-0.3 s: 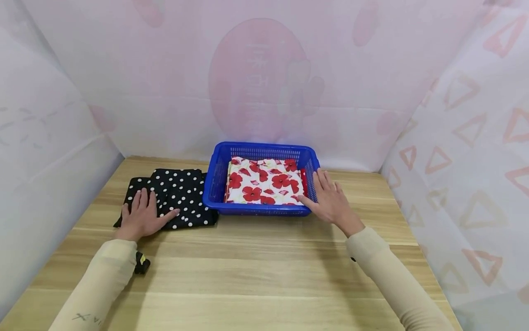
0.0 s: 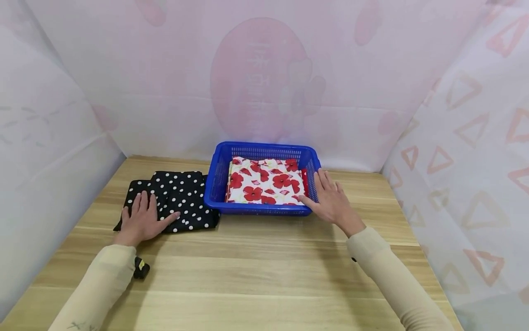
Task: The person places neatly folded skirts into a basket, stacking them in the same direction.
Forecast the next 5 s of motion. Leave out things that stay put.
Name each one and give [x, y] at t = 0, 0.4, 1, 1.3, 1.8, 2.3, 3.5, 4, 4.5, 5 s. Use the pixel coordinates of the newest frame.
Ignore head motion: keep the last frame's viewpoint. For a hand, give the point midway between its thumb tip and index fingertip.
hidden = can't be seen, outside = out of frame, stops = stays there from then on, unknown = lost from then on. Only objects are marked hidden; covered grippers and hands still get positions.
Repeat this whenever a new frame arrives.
folded black skirt with white polka dots: [171, 203] [170, 209] [167, 218] [165, 223] [164, 232] [164, 241] [180, 259] [200, 258] [218, 257] [237, 256]

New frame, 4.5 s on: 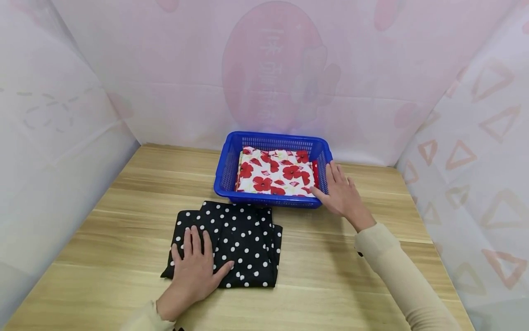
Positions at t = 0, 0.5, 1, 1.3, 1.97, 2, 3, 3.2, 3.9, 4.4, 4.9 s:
folded black skirt with white polka dots: [226, 246] [245, 245] [252, 245] [252, 245] [252, 245] [252, 245] [251, 246] [252, 246] [253, 254] [256, 267] [266, 222]
left hand: [213, 246] [232, 246] [240, 245] [222, 231] [192, 220] [192, 220] [210, 228] [212, 235] [211, 242] [209, 248] [215, 208]

